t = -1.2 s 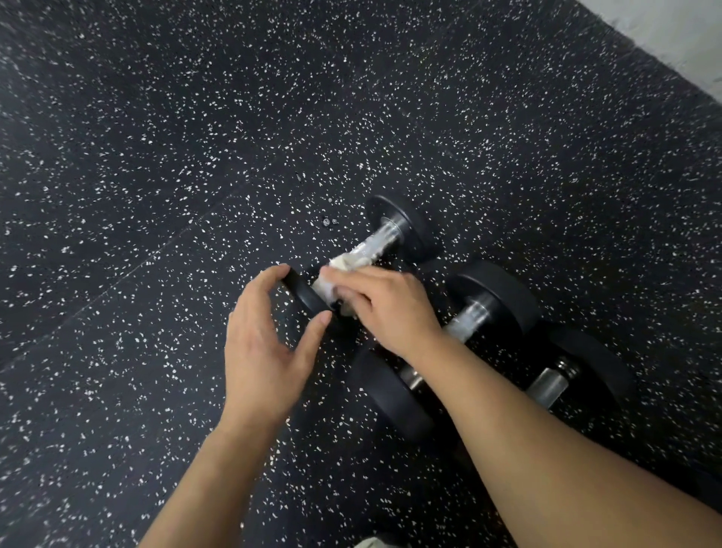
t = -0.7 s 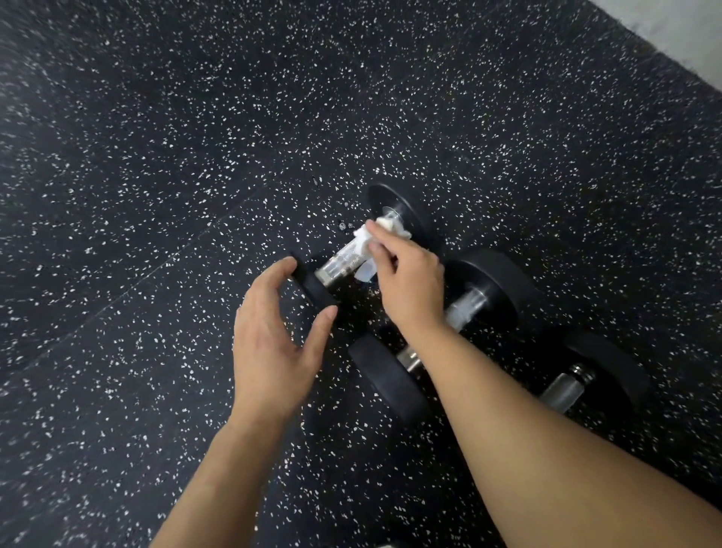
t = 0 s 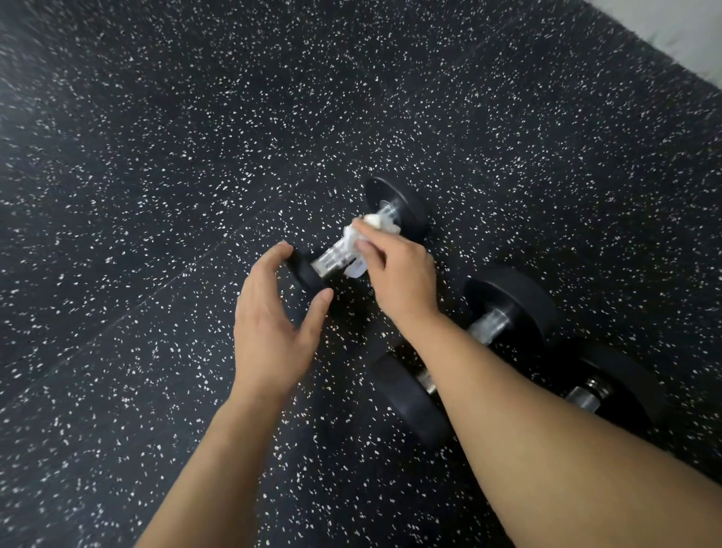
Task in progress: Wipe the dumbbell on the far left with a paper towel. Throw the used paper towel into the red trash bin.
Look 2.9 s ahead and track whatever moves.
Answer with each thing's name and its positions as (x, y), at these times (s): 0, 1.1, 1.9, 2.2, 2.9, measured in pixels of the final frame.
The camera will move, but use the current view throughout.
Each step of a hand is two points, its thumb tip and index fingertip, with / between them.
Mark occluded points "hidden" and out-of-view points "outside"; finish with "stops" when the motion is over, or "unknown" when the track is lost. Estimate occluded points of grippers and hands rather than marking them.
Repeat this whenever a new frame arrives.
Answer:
white paper towel: (364, 237) (435, 287) hidden hidden hidden
left hand: (325, 292)/(286, 248) (396, 304)/(364, 250) unknown
right hand: (359, 241)/(355, 219) (452, 268)/(440, 247) unknown

